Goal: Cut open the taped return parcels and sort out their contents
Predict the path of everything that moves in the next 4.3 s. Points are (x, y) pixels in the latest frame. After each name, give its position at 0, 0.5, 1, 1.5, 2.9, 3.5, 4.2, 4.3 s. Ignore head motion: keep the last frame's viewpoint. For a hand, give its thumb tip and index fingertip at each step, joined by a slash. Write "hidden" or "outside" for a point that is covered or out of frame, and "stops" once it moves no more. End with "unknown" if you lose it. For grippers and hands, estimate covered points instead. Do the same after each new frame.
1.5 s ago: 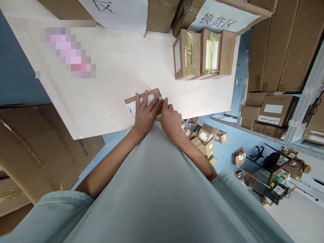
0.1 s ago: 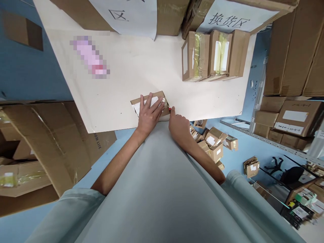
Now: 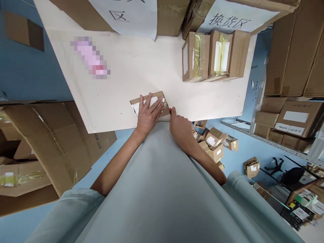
small taped cardboard box: (149, 105) (138, 112) (143, 108) (167, 105) stops
red and black utility knife: (169, 110) (167, 109) (172, 109) (186, 105) (156, 111) (177, 107) (157, 109) (161, 108)
left hand: (162, 110)/(165, 103) (130, 123)/(130, 116) (129, 118)/(130, 111) (151, 111)/(148, 105) (154, 113)/(152, 107) stops

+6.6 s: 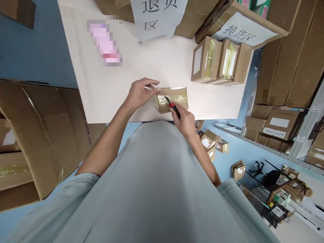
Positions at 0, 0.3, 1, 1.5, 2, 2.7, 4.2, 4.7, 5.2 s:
small taped cardboard box: (172, 99) (172, 99) (172, 99) (171, 103) (173, 102) (172, 102) (171, 102) (172, 102) (163, 101)
red and black utility knife: (174, 109) (163, 107) (149, 100) (150, 110) (167, 113) (171, 111) (201, 99) (204, 105) (212, 106)
left hand: (159, 90)/(158, 85) (164, 94)/(160, 90) (165, 94)/(162, 92) (161, 96)/(162, 94) (162, 95)/(161, 93) (165, 93)/(161, 91) (184, 104)/(184, 106) (184, 102)/(183, 105) (168, 105)/(169, 100)
right hand: (173, 109)/(170, 102) (166, 111)/(165, 103) (160, 109)/(162, 106) (162, 121)/(163, 115) (164, 119)/(163, 115) (163, 119)/(157, 110) (189, 110)/(188, 107) (189, 117)/(188, 113) (194, 112)/(192, 108)

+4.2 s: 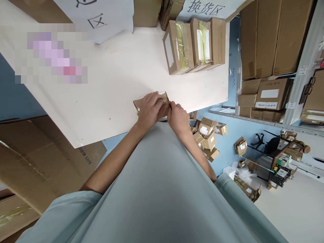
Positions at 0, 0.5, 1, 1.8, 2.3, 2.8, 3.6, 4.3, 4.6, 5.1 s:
small taped cardboard box: (151, 106) (152, 106) (141, 108) (132, 112) (151, 99) (152, 105) (152, 102) (152, 104) (150, 102) (148, 101)
red and black utility knife: (170, 106) (175, 110) (188, 106) (183, 92) stops
left hand: (166, 105)/(167, 107) (165, 103)/(165, 105) (148, 110)/(148, 105) (111, 129)/(109, 120) (134, 103)/(132, 108) (140, 122)/(138, 118) (149, 112)/(152, 110) (133, 113)/(132, 108) (141, 112)/(140, 106) (154, 103)/(156, 102)
right hand: (172, 110)/(171, 107) (174, 116)/(173, 112) (179, 109)/(177, 105) (156, 105)/(155, 108) (174, 98)/(170, 99) (170, 96)/(166, 92) (163, 96)/(162, 97) (172, 105)/(169, 91) (169, 106)/(162, 87) (168, 108)/(161, 85)

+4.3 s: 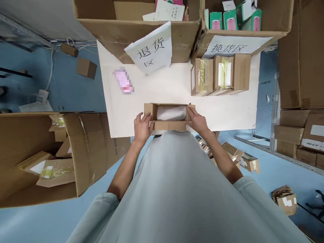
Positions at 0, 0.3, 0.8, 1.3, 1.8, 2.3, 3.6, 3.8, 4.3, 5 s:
small taped cardboard box: (171, 116) (169, 114) (168, 113) (173, 120) (166, 123) (166, 123) (166, 123) (166, 123) (166, 123) hidden
white foam wrapping sheet: (171, 113) (171, 113) (170, 112) (167, 107) (172, 106) (173, 104) (134, 108) (157, 116) (170, 123) (170, 123)
small picture book with pink back: hidden hidden hidden (167, 107) (173, 103) (180, 101) (147, 114) (138, 104) (158, 99) (195, 101)
left hand: (153, 120)/(153, 116) (159, 120)/(160, 116) (172, 115)/(174, 115) (161, 110)/(158, 113) (160, 108)/(159, 104) (165, 111)/(163, 107) (138, 117)/(143, 113) (125, 108)/(132, 104) (152, 107)/(150, 101) (174, 102)/(168, 86)
right hand: (186, 120)/(187, 107) (183, 120)/(180, 104) (183, 122)/(180, 102) (183, 113)/(185, 103) (182, 111)/(182, 110) (187, 110)/(186, 109) (172, 117)/(173, 114) (181, 116)/(182, 114) (197, 108)/(197, 106) (212, 105)/(203, 108)

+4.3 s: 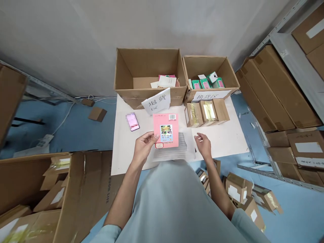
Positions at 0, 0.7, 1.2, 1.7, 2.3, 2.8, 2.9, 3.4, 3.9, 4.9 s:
small picture book with pink back: (166, 131) (179, 129) (180, 127) (180, 125) (183, 127) (179, 125) (181, 126) (180, 129) (180, 130) (173, 81)
left hand: (162, 136)/(160, 133) (177, 131)/(172, 122) (196, 142)/(189, 138) (194, 141)/(191, 138) (187, 139)/(184, 133) (189, 138)/(185, 132) (192, 140)/(189, 135) (182, 132)/(177, 125) (180, 135)/(178, 135) (158, 99)/(150, 84)
right hand: (194, 135)/(194, 134) (202, 131)/(198, 134) (207, 133)/(201, 136) (194, 137)/(193, 130) (204, 132)/(195, 128) (194, 132)/(192, 125) (190, 134)/(187, 129) (201, 130)/(193, 127) (202, 134)/(197, 129) (190, 104)/(187, 98)

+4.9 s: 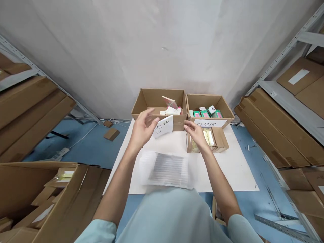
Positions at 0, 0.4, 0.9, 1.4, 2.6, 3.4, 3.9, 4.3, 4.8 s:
small taped cardboard box: (167, 169) (167, 169) (167, 169) (167, 169) (167, 169) (167, 169) (164, 162) (163, 166) (172, 170)
white foam wrapping sheet: (166, 169) (172, 170) (175, 166) (177, 157) (177, 157) (170, 166) (163, 163) (162, 163) (174, 166)
left hand: (157, 120)/(154, 110) (152, 167)/(149, 159) (154, 163)/(154, 161) (180, 167)/(179, 158) (178, 163)/(175, 154) (168, 170)/(168, 167) (155, 169)/(157, 163) (153, 164)/(154, 160) (159, 161)/(163, 162)
right hand: (184, 126)/(184, 122) (192, 166)/(195, 162) (194, 161)/(195, 155) (177, 160)/(176, 159) (177, 165)/(177, 155) (174, 169)/(171, 171) (170, 168)/(168, 169) (186, 166)/(187, 167) (194, 189)/(190, 182)

